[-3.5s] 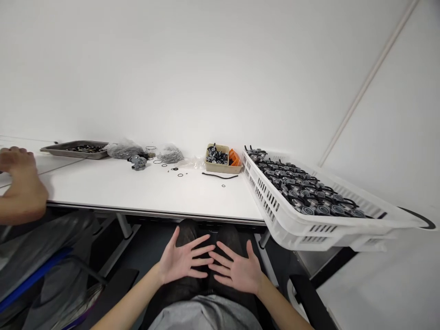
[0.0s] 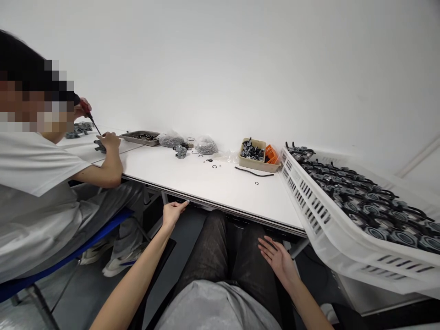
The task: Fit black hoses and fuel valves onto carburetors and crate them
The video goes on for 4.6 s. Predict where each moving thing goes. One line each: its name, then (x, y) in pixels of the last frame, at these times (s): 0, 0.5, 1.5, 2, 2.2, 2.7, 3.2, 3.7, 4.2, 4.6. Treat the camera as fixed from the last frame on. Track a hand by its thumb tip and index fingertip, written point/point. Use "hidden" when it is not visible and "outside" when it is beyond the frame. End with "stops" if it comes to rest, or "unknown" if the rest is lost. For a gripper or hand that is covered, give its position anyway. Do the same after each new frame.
left hand: (189, 201)/(185, 208) (188, 201)/(187, 206) (192, 206)/(192, 205) stops

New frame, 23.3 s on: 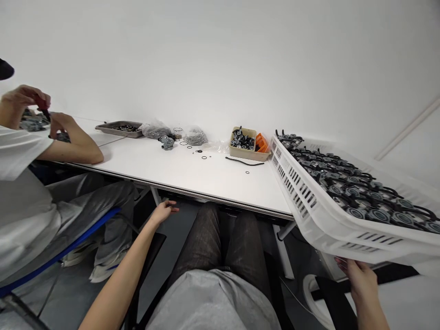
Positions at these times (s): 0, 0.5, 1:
left hand: (179, 203)/(178, 201) (166, 189)/(186, 197) (177, 203)/(179, 197)

